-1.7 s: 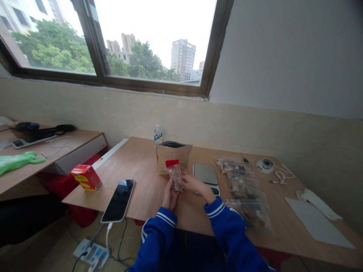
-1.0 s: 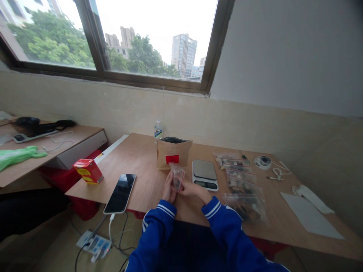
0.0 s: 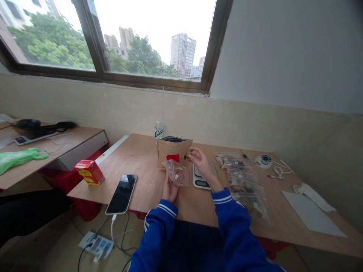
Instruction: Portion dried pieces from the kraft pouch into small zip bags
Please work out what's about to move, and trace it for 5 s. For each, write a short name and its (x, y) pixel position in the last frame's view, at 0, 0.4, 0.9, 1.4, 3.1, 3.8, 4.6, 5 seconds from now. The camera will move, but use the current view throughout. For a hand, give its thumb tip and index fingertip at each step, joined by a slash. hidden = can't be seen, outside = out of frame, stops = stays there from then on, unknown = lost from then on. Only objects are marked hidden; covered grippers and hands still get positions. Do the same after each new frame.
small clear zip bag: (176, 173) (176, 173) (178, 173) (174, 175) (181, 177) (187, 184) (196, 187) (184, 193)
small dark dried pieces: (187, 156) (169, 137) hidden hidden hidden hidden hidden hidden
left hand: (169, 173)/(175, 169) (169, 174)/(175, 170) (170, 173)/(175, 168) (170, 173)/(177, 170) (174, 174)/(177, 172) (179, 181)/(178, 180) (166, 181)/(169, 183) (177, 188)/(171, 177)
right hand: (190, 155)/(190, 149) (173, 137)/(168, 133) (185, 160)/(180, 161) (176, 183)/(171, 179) (181, 146)/(177, 142) (194, 175)/(193, 178) (210, 173)/(203, 176) (198, 177)/(196, 173)

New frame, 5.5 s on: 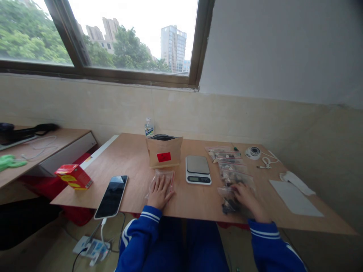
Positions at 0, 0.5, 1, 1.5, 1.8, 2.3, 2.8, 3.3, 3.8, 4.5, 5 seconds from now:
small clear zip bag: (162, 184) (150, 191) stops
small clear zip bag: (234, 200) (208, 194) (181, 199) (185, 203) (193, 190) (170, 174) (167, 174) stops
dark dried pieces: hidden hidden hidden hidden hidden hidden hidden hidden hidden (173, 161) (164, 132)
left hand: (172, 190)/(172, 179) (179, 188)/(182, 190) (182, 193)/(185, 199) (183, 196)/(184, 206) (177, 195)/(177, 206) (163, 176)/(173, 171) (161, 175)/(166, 169) (167, 178)/(166, 172) (167, 178)/(168, 175) (162, 176)/(166, 170) (162, 176)/(165, 171)
right hand: (236, 191)/(231, 189) (209, 182)/(206, 184) (180, 192)/(179, 190) (180, 198)/(181, 203) (208, 180)/(210, 184) (183, 167)/(186, 164) (170, 167)/(170, 163) (164, 179)/(162, 173) (167, 180)/(167, 175) (175, 161)/(176, 157) (165, 132)/(165, 129)

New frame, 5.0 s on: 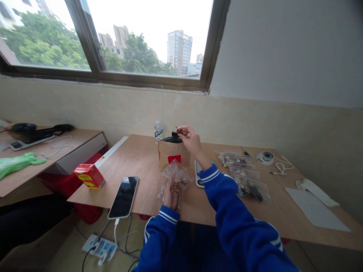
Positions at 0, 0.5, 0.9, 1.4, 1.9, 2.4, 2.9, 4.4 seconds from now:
left hand: (173, 179)/(175, 173) (173, 179)/(174, 173) (173, 181)/(173, 172) (179, 184)/(174, 173) (181, 184)/(176, 175) (179, 182)/(176, 174) (176, 180)/(174, 174) (178, 183)/(174, 175)
right hand: (179, 134)/(178, 131) (176, 146)/(173, 147) (189, 156)/(183, 158) (181, 181)/(178, 181) (183, 184)/(178, 179) (181, 179)/(179, 177) (197, 148)/(195, 143) (180, 178)/(179, 175)

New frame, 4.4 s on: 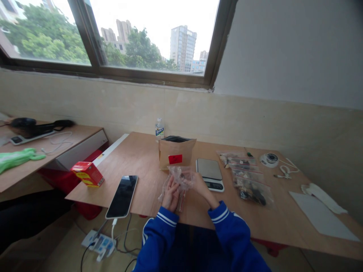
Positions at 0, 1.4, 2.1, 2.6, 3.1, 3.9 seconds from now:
small clear zip bag: (182, 178) (193, 175) (183, 191) (181, 191) (178, 195) (178, 195)
small clear zip bag: (254, 193) (254, 193) (254, 193) (252, 190) (239, 194) (198, 209)
left hand: (178, 183)/(174, 175) (182, 185)/(180, 176) (175, 183)/(174, 183) (186, 194)/(187, 184) (185, 189)/(183, 181) (197, 200)/(200, 200)
right hand: (181, 179)/(179, 175) (203, 160)/(199, 163) (188, 194)/(188, 190) (255, 185)/(253, 183) unknown

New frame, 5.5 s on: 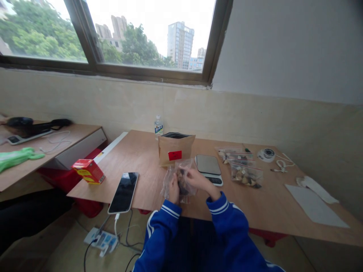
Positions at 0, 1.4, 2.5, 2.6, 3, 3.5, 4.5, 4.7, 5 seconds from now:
small clear zip bag: (183, 178) hidden (177, 175) (179, 176) (182, 169) (182, 169) (179, 166) stops
long dark dried piece: hidden hidden hidden hidden hidden (184, 172) (175, 134) hidden hidden
right hand: (184, 176)/(177, 169) (195, 141)/(195, 138) (182, 172)/(178, 171) (180, 177)/(177, 173) (183, 180)/(180, 167) (181, 176)/(178, 169) (176, 133)/(171, 129) (175, 139)/(169, 136) (192, 154)/(187, 155)

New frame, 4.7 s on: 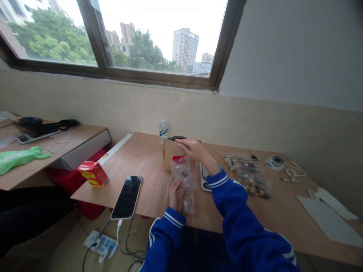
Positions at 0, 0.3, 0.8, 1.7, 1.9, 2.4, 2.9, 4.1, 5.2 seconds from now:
small clear zip bag: (184, 173) (183, 173) (184, 175) (191, 174) (208, 180) (192, 193) (185, 192) (186, 196) (186, 196)
small clear zip bag: (255, 186) (255, 186) (255, 186) (255, 186) (255, 186) (255, 186) (257, 188) (209, 208) (209, 202)
left hand: (180, 183)/(179, 182) (180, 183)/(179, 181) (180, 182)/(179, 181) (190, 185)/(186, 178) (196, 187)/(196, 181) (186, 179)/(186, 183) (181, 177)/(175, 170) (206, 202)/(205, 201) (209, 197)/(208, 201)
right hand: (181, 145)/(175, 142) (199, 161)/(193, 161) (192, 169)/(186, 166) (199, 167)/(203, 161) (220, 171)/(215, 175) (205, 184)/(201, 184) (240, 186)/(247, 181) (224, 199)/(228, 188) (215, 203)/(211, 204)

